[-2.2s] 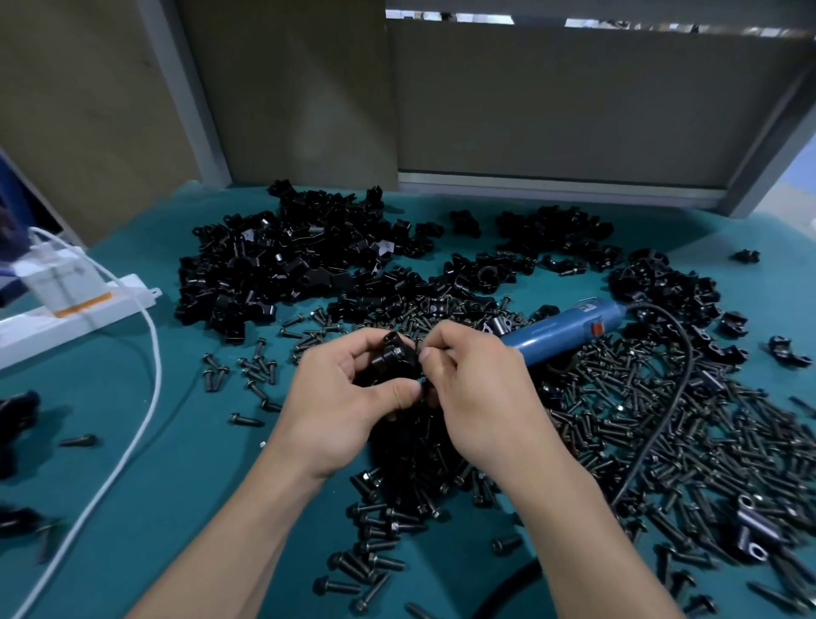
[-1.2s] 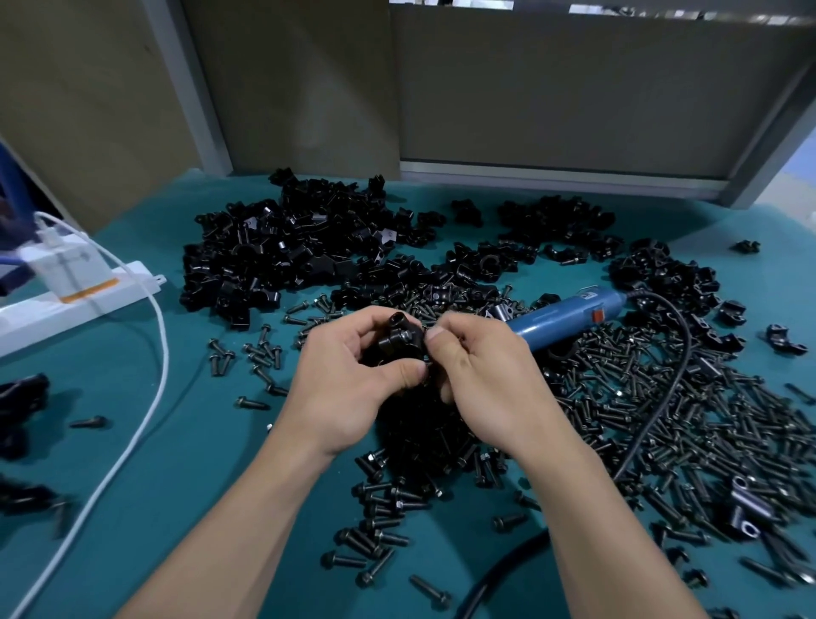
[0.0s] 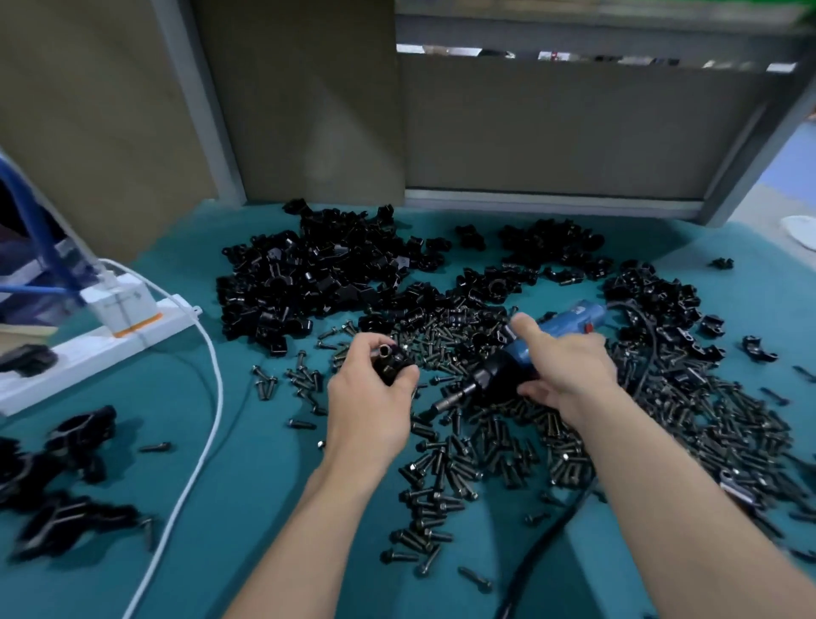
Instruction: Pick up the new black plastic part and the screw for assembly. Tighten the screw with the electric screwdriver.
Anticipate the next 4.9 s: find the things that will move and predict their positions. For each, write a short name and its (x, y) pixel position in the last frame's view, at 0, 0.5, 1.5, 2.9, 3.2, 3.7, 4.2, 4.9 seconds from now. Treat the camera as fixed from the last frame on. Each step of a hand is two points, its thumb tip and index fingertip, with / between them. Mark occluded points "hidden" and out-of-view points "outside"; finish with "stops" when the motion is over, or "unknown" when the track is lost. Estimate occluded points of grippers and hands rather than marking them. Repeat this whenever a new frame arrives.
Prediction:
blue electric screwdriver: (535, 346) (577, 333) (590, 342) (595, 338) (595, 336) stops
black plastic clamp assembly: (390, 361) (387, 362) (426, 383) (437, 398) stops
dark metal screw: hidden hidden (455, 392) (468, 406) (466, 401) (459, 399) (460, 399) (462, 406)
left hand: (414, 358)/(397, 342) (410, 358)/(398, 349) (450, 394)/(447, 370) (468, 408)/(465, 405) (468, 409)/(469, 385) (465, 410)/(469, 384) (467, 410)/(474, 384) (469, 404)/(473, 379)
right hand: (514, 313)/(560, 342) (547, 328)/(559, 320) (584, 309)/(573, 300) (571, 317)/(582, 302) (567, 315)/(580, 303) (563, 317)/(582, 310) (563, 316)/(579, 308) (566, 317)/(578, 302)

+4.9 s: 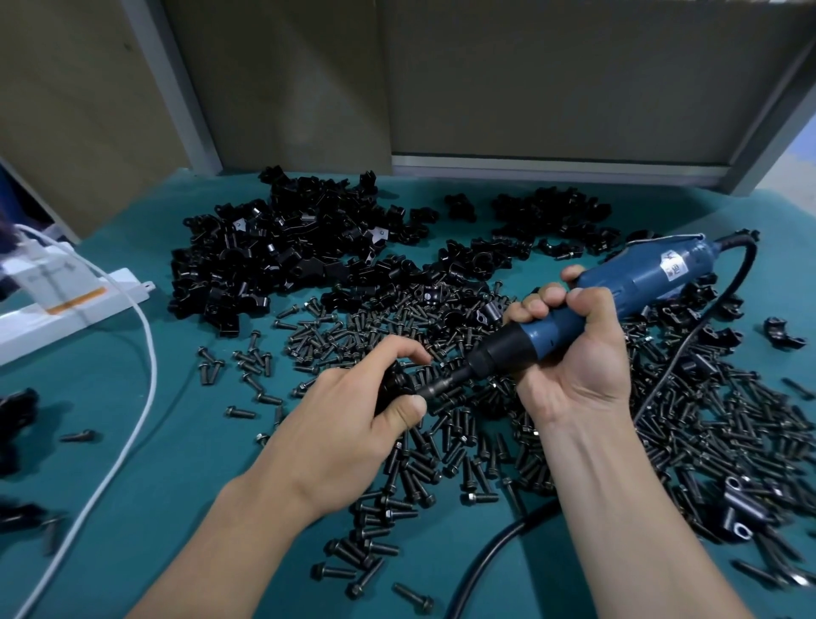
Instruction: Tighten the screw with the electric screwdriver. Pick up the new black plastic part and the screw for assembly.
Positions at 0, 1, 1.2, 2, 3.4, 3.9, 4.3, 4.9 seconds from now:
blue electric screwdriver: (581, 310) (527, 321) (506, 327) (538, 327) stops
black plastic clamp assembly: (394, 385) (336, 331) (344, 333) (86, 395) (10, 462) stops
black plastic clamp part: hidden hidden hidden hidden (324, 224) (436, 292) (363, 211) hidden
left hand: (426, 393)/(431, 365) (355, 350)/(352, 326) (361, 344)/(358, 323) outside (289, 313)/(289, 276) (399, 328)/(384, 278) (299, 283)/(296, 274) (297, 307)/(289, 280)
right hand: (548, 293)/(563, 274) (530, 331)/(542, 312) (536, 319)/(544, 303) (14, 436)/(39, 381) (313, 243)/(308, 220) (411, 293)/(409, 285) (345, 231)/(357, 220) (338, 284)/(332, 274)

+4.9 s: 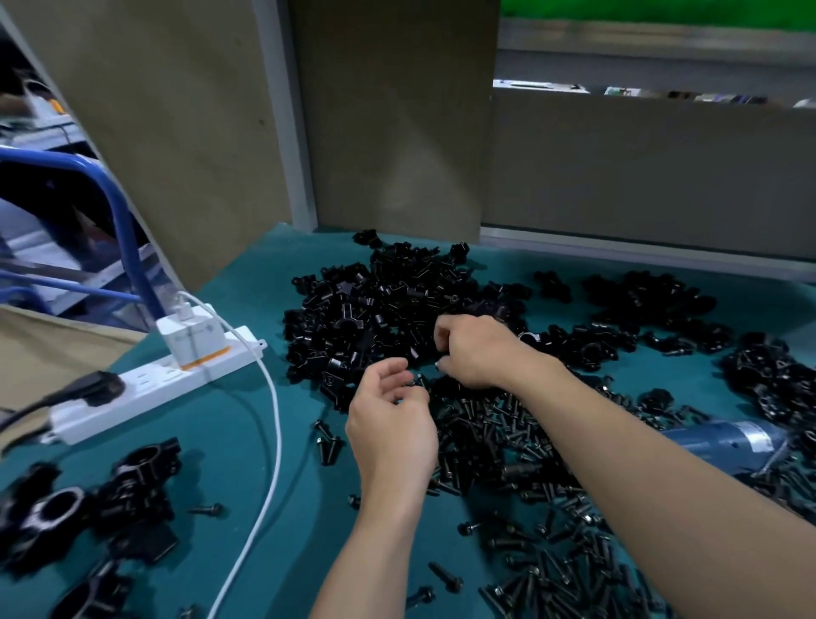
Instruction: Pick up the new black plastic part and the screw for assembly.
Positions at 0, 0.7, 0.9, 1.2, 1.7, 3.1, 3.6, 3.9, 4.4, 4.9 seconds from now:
black plastic clamp body: hidden (507, 353) (522, 337) (547, 404) (551, 426) (635, 312) (600, 321) (594, 326) (543, 399) (526, 424)
black plastic half clamp: hidden hidden hidden hidden hidden hidden (640, 313) (654, 350) (609, 396) (588, 423)
left hand: (413, 388)/(412, 362) (413, 390)/(421, 359) (478, 392)/(484, 339) (545, 406)/(562, 366) (562, 442)/(562, 409) (639, 332)/(661, 323) (610, 338)/(622, 329) (606, 345)/(621, 334) (585, 407)/(586, 380) (552, 424)/(564, 406)
right hand: (443, 362)/(439, 352) (511, 375)/(500, 338) (525, 363)/(535, 327) (543, 434)/(563, 391) (576, 449)/(535, 436) (690, 316)/(742, 311) (620, 327)/(626, 307) (657, 356)/(640, 356) (614, 419)/(611, 385) (607, 436)/(592, 408)

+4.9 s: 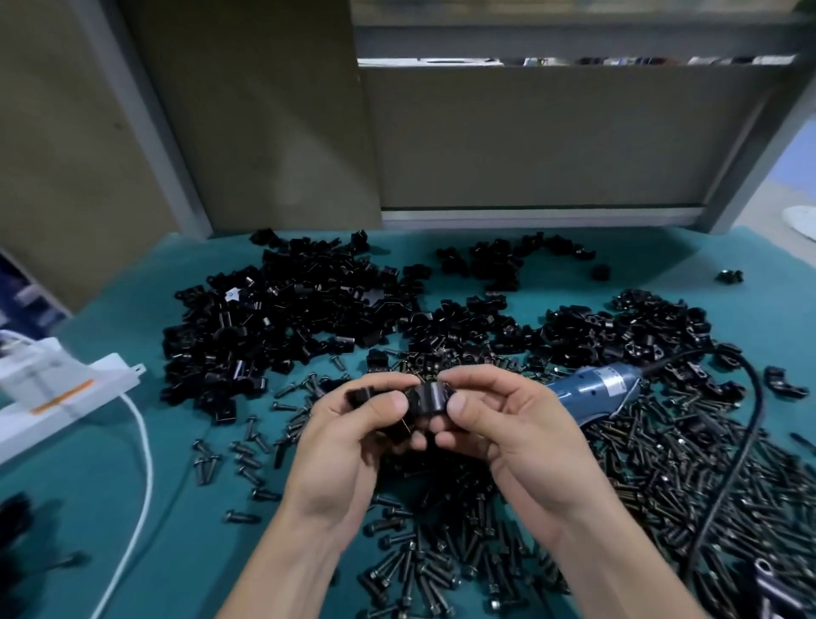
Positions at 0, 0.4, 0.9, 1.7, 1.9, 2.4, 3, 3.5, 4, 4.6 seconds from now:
black plastic clamp body: (380, 408) (383, 407) (363, 402) (349, 401) (353, 404) (355, 400) (391, 415) (388, 421) (404, 426) (399, 413)
black plastic half clamp: (431, 398) (436, 398) (513, 308) hidden hidden hidden hidden hidden hidden hidden
black plastic half clamp: hidden hidden hidden hidden (496, 312) (471, 304) (437, 407) (451, 381) (424, 409) (419, 402)
left hand: (405, 404)/(416, 384) (421, 417)/(421, 377) (392, 388)/(398, 375) (367, 387)/(381, 382) (372, 390)/(384, 385) (383, 385)/(390, 377) (424, 424)/(430, 397) (437, 438)/(440, 426) (463, 457)/(461, 438) (451, 407)/(407, 409)
right hand: (446, 408)/(437, 382) (460, 394)/(434, 390) (519, 311)/(524, 285) (525, 319)/(498, 312) (507, 336)/(486, 307) (482, 302)/(467, 310) (456, 395)/(440, 374) (457, 402)/(448, 357) (436, 438)/(416, 397) (423, 425)/(426, 379)

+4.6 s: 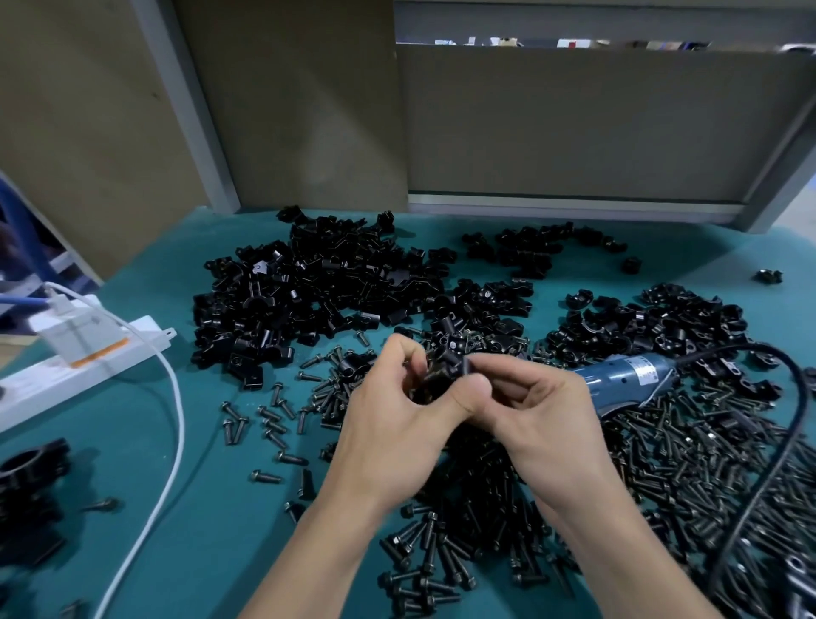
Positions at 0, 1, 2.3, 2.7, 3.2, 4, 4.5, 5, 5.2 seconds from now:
black plastic clamp body: (431, 383) (432, 376) (528, 429) (538, 436) (533, 434) (419, 429) (412, 423) (421, 427) (428, 432)
black plastic half clamp: (451, 373) (444, 373) (539, 425) (549, 432) (543, 428) (434, 424) (426, 419) (437, 420) (443, 425)
dark metal screw: hidden hidden hidden hidden (632, 463) (480, 425) (440, 422) (450, 426) (458, 424)
left hand: (486, 378)/(436, 382) (449, 379)/(466, 372) (557, 444)/(537, 408) (565, 451)/(554, 420) (558, 442)/(554, 418) (449, 447)/(457, 406) (442, 440)/(448, 409) (450, 438)/(463, 411) (453, 444)/(468, 410)
right hand: (456, 395)/(461, 350) (430, 407)/(431, 414) (646, 483)/(641, 489) (651, 468)/(647, 481) (635, 448)/(633, 467) (496, 435)/(495, 423) (450, 422)/(448, 414) (459, 419)/(455, 418) (460, 417)/(465, 455)

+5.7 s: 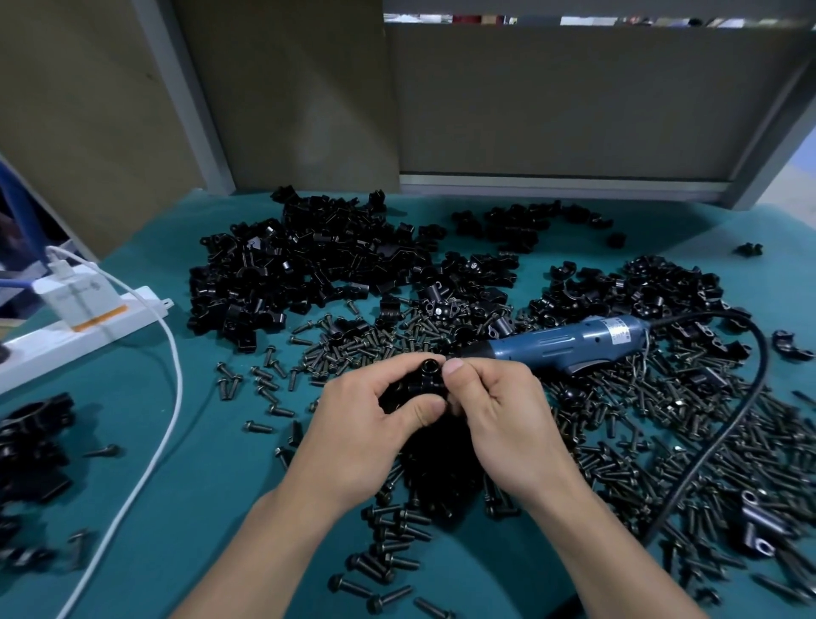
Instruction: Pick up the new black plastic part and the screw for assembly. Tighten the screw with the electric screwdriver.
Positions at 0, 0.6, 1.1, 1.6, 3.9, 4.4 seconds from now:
blue electric screwdriver: (551, 348) (551, 348) (551, 348) (551, 348) (518, 340) (549, 361)
black plastic clamp body: (416, 384) (415, 388) (417, 382) (415, 381) (366, 356) (382, 366)
black plastic half clamp: (430, 376) (429, 381) (429, 376) (427, 374) (375, 349) (393, 359)
left hand: (445, 398)/(456, 358) (446, 394)/(458, 362) (442, 389)/(453, 368) (442, 388)/(447, 363) (392, 351)/(373, 321) (406, 366)/(392, 335)
right hand: (447, 356)/(465, 418) (438, 358)/(469, 425) (448, 356)/(455, 407) (446, 367)/(449, 403) (507, 312)/(525, 324) (530, 302)/(527, 329)

